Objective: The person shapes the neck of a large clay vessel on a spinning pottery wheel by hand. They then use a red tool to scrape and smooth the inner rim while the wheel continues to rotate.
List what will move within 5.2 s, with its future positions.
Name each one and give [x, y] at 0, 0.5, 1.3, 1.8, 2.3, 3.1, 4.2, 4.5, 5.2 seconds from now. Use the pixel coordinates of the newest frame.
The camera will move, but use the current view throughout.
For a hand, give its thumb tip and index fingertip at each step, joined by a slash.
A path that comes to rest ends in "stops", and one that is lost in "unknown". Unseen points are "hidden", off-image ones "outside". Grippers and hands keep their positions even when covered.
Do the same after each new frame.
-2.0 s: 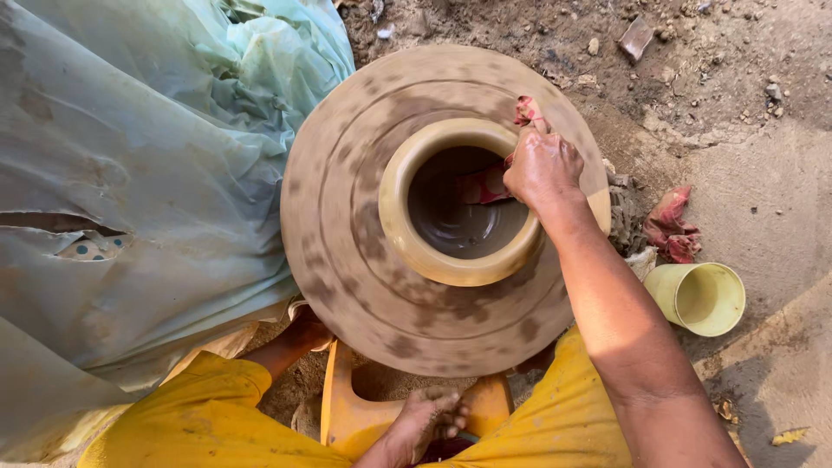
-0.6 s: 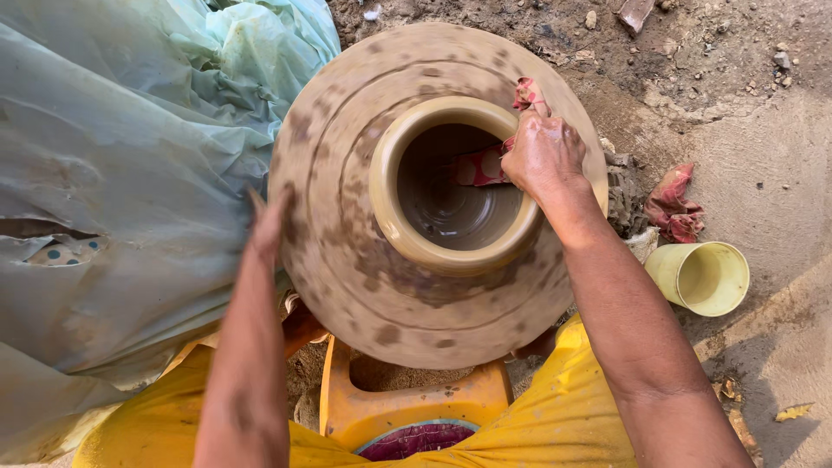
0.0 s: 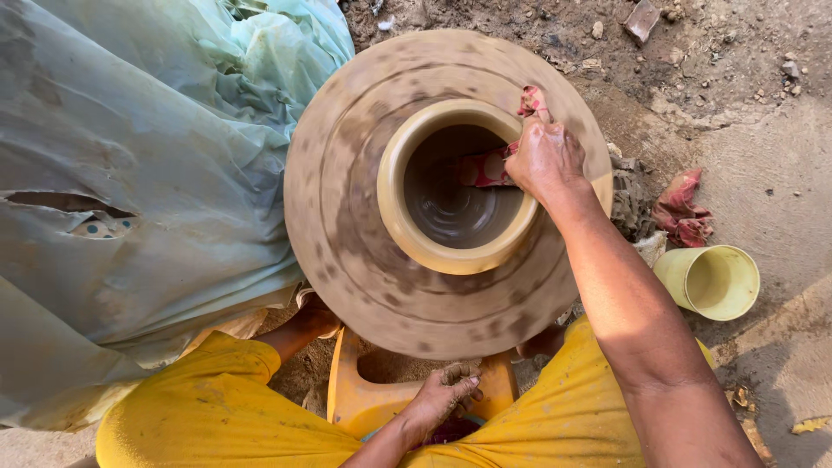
left hand: [477, 377]/[479, 377] [455, 371]/[454, 375] [362, 309]/[330, 313] [318, 225]/[270, 223] [300, 181]/[250, 156] [480, 381]/[476, 376] [301, 176]/[248, 163] [438, 353]/[443, 356] [469, 387]/[466, 375]
right hand: [525, 157]/[531, 146] [529, 152]/[535, 141] [526, 147]/[534, 132] [526, 150]/[534, 139] [530, 151]/[539, 139] [527, 151]/[535, 138] [532, 152]/[540, 133] [525, 155]/[535, 138] [528, 154]/[542, 131]

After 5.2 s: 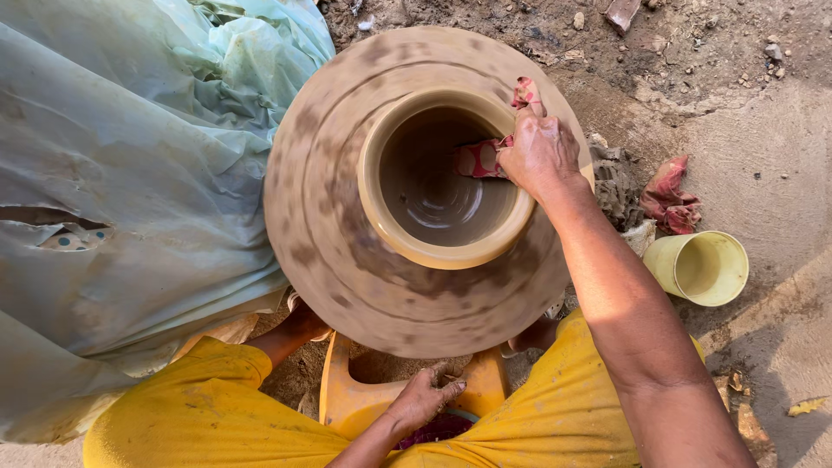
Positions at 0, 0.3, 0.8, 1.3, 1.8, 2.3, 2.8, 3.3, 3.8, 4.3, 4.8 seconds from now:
left hand: [463, 386]/[460, 375] [459, 386]/[454, 372] [460, 387]/[455, 376] [394, 313]/[391, 299] [306, 241]/[269, 261] [465, 379]/[465, 385] [371, 299]/[371, 278] [323, 269]/[287, 282] [465, 387]/[465, 378] [339, 235]/[331, 214] [332, 293]/[315, 308]

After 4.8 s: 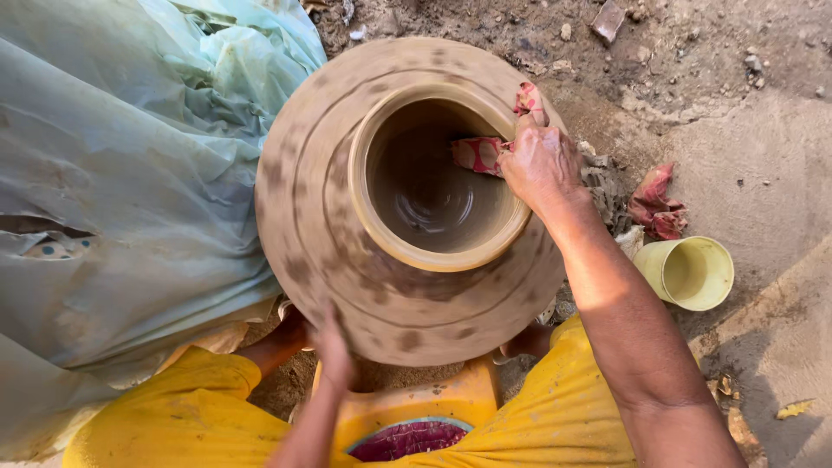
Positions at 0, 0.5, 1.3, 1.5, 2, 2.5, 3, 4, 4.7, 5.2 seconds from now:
left hand: [328, 303]/[311, 318] [464, 390]/[466, 380] [459, 389]/[459, 378] [459, 389]/[461, 377] [462, 388]/[462, 374] [320, 229]/[298, 216] [321, 296]/[301, 313] [382, 328]/[380, 310] [404, 353]/[416, 360] [474, 406]/[473, 409]

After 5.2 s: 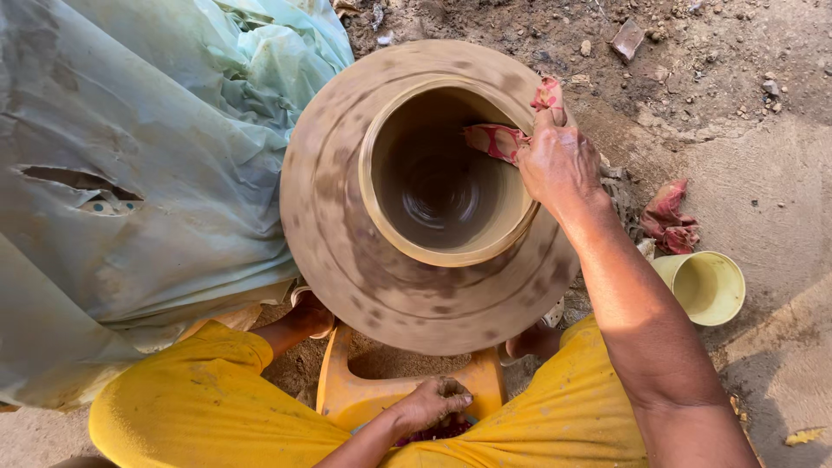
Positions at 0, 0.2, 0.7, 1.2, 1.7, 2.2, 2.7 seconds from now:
red patterned smoothing cloth: [507, 138] [505, 139] [522, 145] [512, 154] [511, 164] [519, 160] [517, 155]
left hand: [471, 398]/[470, 402] [432, 384]/[432, 377] [271, 164]/[253, 145] [316, 168]/[305, 149] [318, 163]/[308, 147] stops
right hand: [527, 150]/[547, 127] [528, 147]/[546, 124] [532, 136]/[567, 101] [533, 148]/[546, 134] [530, 153]/[550, 140] [534, 151]/[553, 132] [532, 147]/[551, 129]

